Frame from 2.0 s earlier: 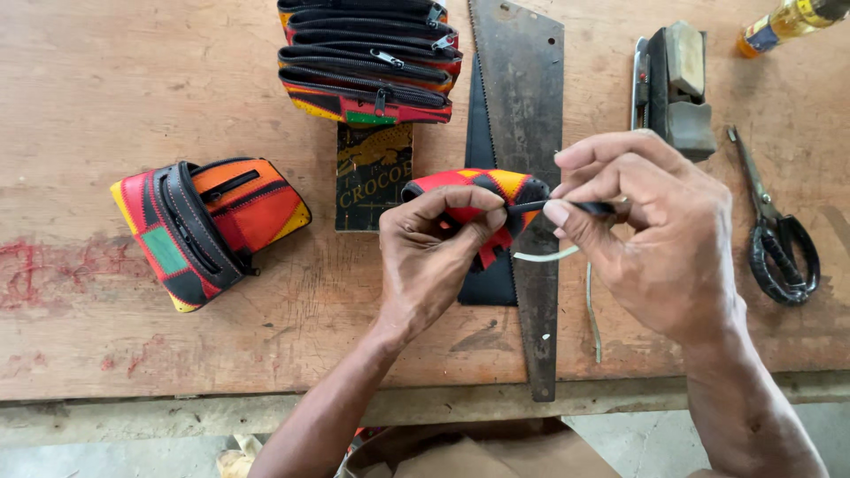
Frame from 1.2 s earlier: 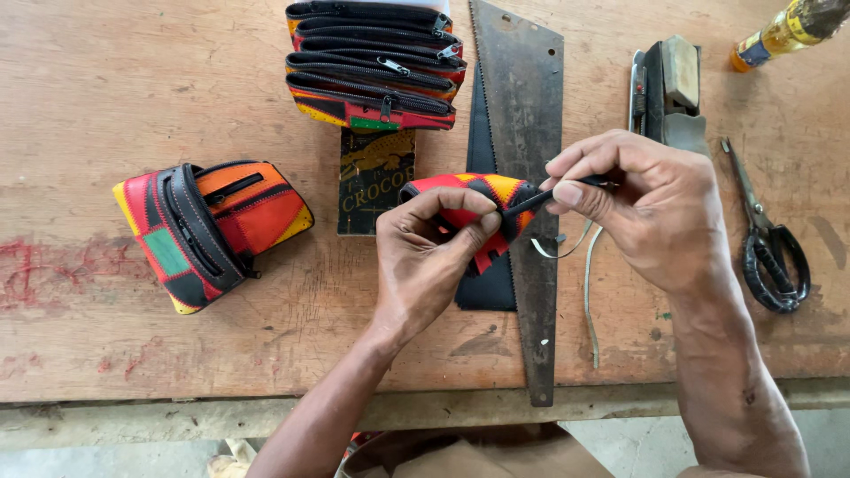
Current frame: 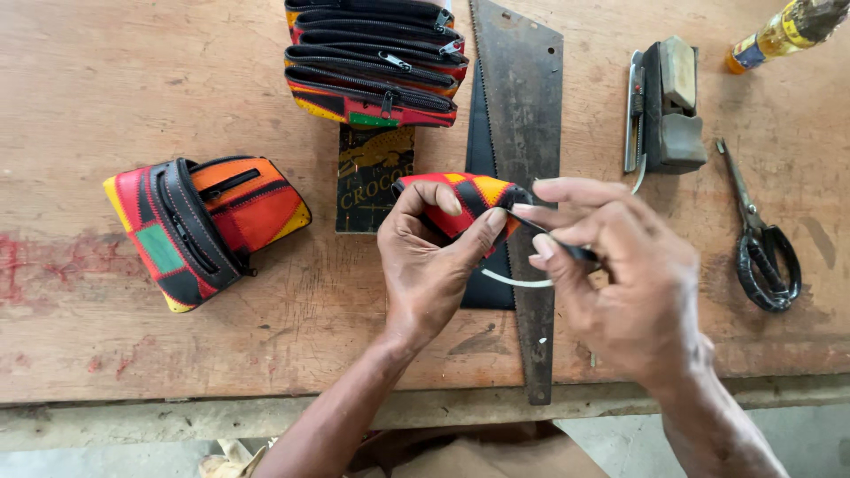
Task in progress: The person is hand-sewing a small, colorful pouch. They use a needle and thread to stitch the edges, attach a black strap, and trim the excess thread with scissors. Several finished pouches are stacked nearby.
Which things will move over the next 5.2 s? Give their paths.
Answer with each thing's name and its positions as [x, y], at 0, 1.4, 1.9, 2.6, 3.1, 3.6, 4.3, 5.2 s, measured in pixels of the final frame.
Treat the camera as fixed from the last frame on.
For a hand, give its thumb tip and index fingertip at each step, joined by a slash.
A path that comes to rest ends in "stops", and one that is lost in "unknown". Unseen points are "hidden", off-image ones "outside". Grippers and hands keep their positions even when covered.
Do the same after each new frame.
red, yellow and black patchwork pouch: [462, 206] [473, 219] [476, 259] [454, 265] [463, 258] [479, 249] stops
thin black leather edging strip: [545, 231] [539, 228] [522, 279] [461, 319] [458, 317] [470, 309] [477, 306] [476, 304]
left hand: [499, 216]/[460, 212] [490, 246]/[445, 222] [460, 300]/[455, 242] [462, 337]/[450, 280] [461, 337]/[458, 281] [458, 324]/[467, 285] [459, 321]/[472, 277] [457, 316]/[459, 247]
right hand: [539, 236]/[555, 237] [546, 225]/[550, 220] [542, 275]/[545, 273] [469, 322]/[475, 319] [471, 321]/[462, 301] [484, 312]/[476, 295] [491, 296]/[498, 277] [492, 301]/[492, 282]

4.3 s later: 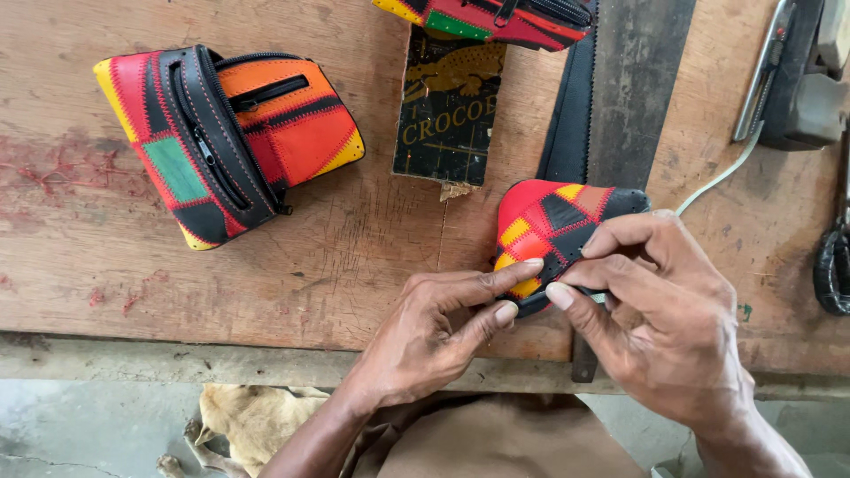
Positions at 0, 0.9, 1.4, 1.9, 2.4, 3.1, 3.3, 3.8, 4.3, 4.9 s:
thin black leather edging strip: [537, 300] [539, 299] [547, 295] [562, 270] [560, 263] [574, 252] [573, 249] [573, 248] [579, 236] [602, 221]
left hand: [513, 314]/[535, 262] [508, 306]/[524, 218] [519, 304]/[519, 214] [517, 298]/[513, 219] [523, 293]/[522, 216] [542, 277]/[539, 225] [541, 275]/[537, 226] [544, 271]/[542, 216] [564, 254]/[570, 170] [559, 243]/[578, 177]
right hand: [557, 292]/[572, 271] [562, 301]/[572, 281] [556, 285]/[569, 276] [583, 262]/[599, 238] [579, 256]/[596, 236] [595, 244]/[612, 223] [594, 242]/[614, 222] [593, 238]/[613, 220] [591, 244]/[612, 224] [629, 214]/[645, 203]

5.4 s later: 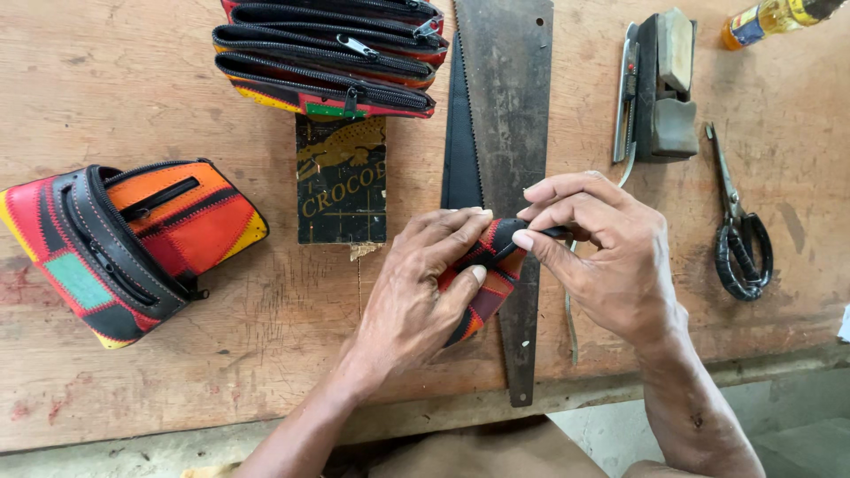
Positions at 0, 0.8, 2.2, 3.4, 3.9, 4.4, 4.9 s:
red, yellow and black patchwork pouch: [486, 272] [487, 277] [488, 274] [488, 273] [462, 309] [451, 333] [441, 347]
thin black leather edging strip: [505, 252] [520, 232] [523, 231] [507, 249] [507, 345] [473, 409] [475, 409]
left hand: [476, 276]/[485, 216] [510, 247]/[514, 213] [511, 246]/[515, 210] [472, 301]/[466, 221] [495, 364]/[510, 282] [469, 385]/[488, 330] [465, 442]/[475, 334]
right hand: [522, 237]/[533, 228] [541, 236]/[547, 226] [549, 228]/[558, 217] [538, 209]/[538, 218] [503, 358]/[509, 339] [504, 411]/[511, 396] [481, 413]/[496, 392]

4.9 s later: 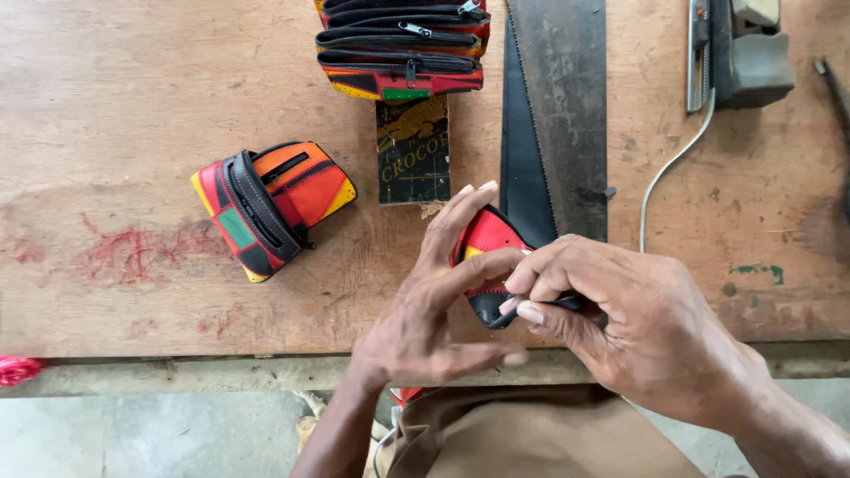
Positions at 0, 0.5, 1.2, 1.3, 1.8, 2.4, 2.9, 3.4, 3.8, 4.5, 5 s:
red, yellow and black patchwork pouch: [494, 266] [494, 268] [487, 274] [487, 273] [482, 270] [481, 275] [481, 278] [480, 279] [480, 280] [476, 282] [483, 294]
thin black leather edging strip: [521, 311] [525, 296] [502, 297] [503, 300] [503, 311] [491, 298] [486, 293] [484, 294] [483, 295] [487, 289] [503, 295]
left hand: [521, 350]/[523, 253] [501, 340]/[506, 243] [488, 340]/[467, 220] [484, 338]/[480, 231] [489, 332]/[490, 238] [470, 334]/[482, 244] [459, 337]/[471, 248] [461, 338]/[470, 248] [458, 339]/[470, 250] [468, 341]/[469, 251] [495, 364]/[488, 260]
right hand: [528, 315]/[538, 296] [523, 301]/[537, 279] [514, 279]/[521, 263] [514, 282]/[528, 268] [527, 309]/[515, 276] [516, 280]/[529, 275] [504, 279]/[502, 264] [504, 268]/[507, 269] [498, 264]/[492, 268] [524, 288]/[478, 244] [497, 323]/[449, 268]

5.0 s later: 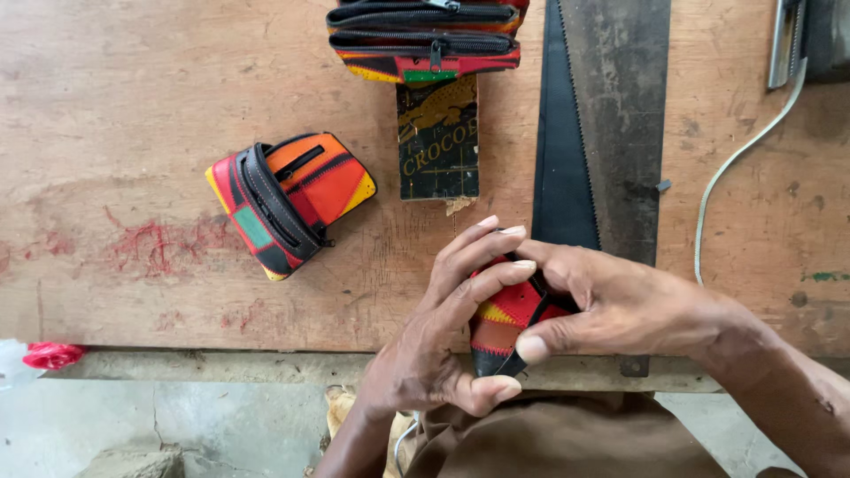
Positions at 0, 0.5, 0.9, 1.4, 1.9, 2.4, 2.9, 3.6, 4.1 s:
red, yellow and black patchwork pouch: [511, 313] [522, 311] [498, 265] [512, 233] [637, 191] [841, 134] outside [824, 138] [847, 137]
thin black leather edging strip: [535, 316] [546, 317] [510, 274] [619, 232] [737, 187] outside outside [848, 150] outside
black-handled scissors: hidden hidden hidden outside outside outside outside [809, 346] [823, 342]
left hand: [524, 393]/[519, 275] [527, 421]/[517, 276] [505, 317]/[462, 287] [524, 258]/[503, 193] [655, 244]/[576, 186] [782, 192]/[808, 139] [815, 145]/[834, 100] [776, 166]/[831, 132] [792, 175]/outside
right hand: [526, 354]/[474, 278] [529, 391]/[466, 269] [556, 342]/[558, 248] [592, 248]/[569, 216] [726, 215]/[729, 187] outside outside [810, 412]/[788, 363] [813, 414]/[822, 384]

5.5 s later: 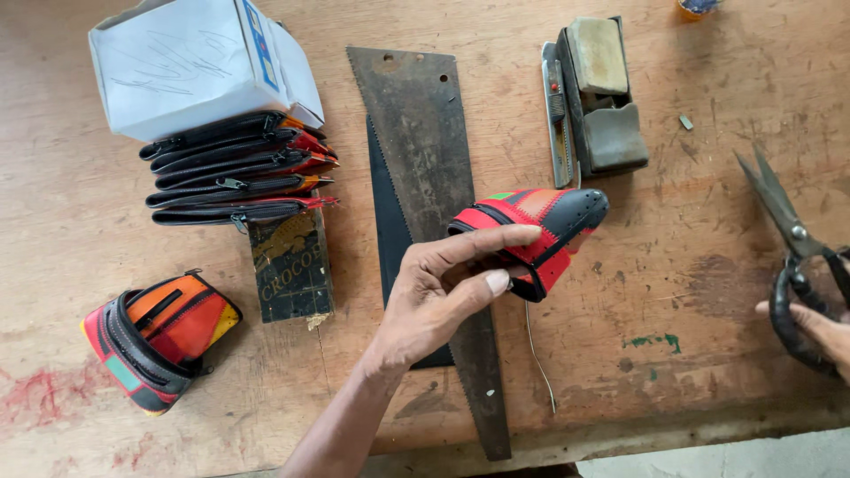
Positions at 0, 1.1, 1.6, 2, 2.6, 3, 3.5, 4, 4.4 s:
red, yellow and black patchwork pouch: [531, 236] [617, 310] [705, 303] [708, 314] [734, 308] [734, 301] [667, 307] [663, 312] [656, 303]
black-handled scissors: [801, 252] [764, 226] stops
left hand: [505, 283]/[527, 236] [488, 332]/[517, 285] [462, 323]/[479, 286] [465, 325]/[483, 285] stops
right hand: [764, 298]/[743, 302] [588, 317]/[603, 286] [651, 324]/[657, 282] [639, 334]/[645, 296] [668, 348]/[656, 299] [738, 345]/[731, 304] [661, 340]/[674, 314] [638, 335]/[640, 312] [634, 333]/[634, 312]

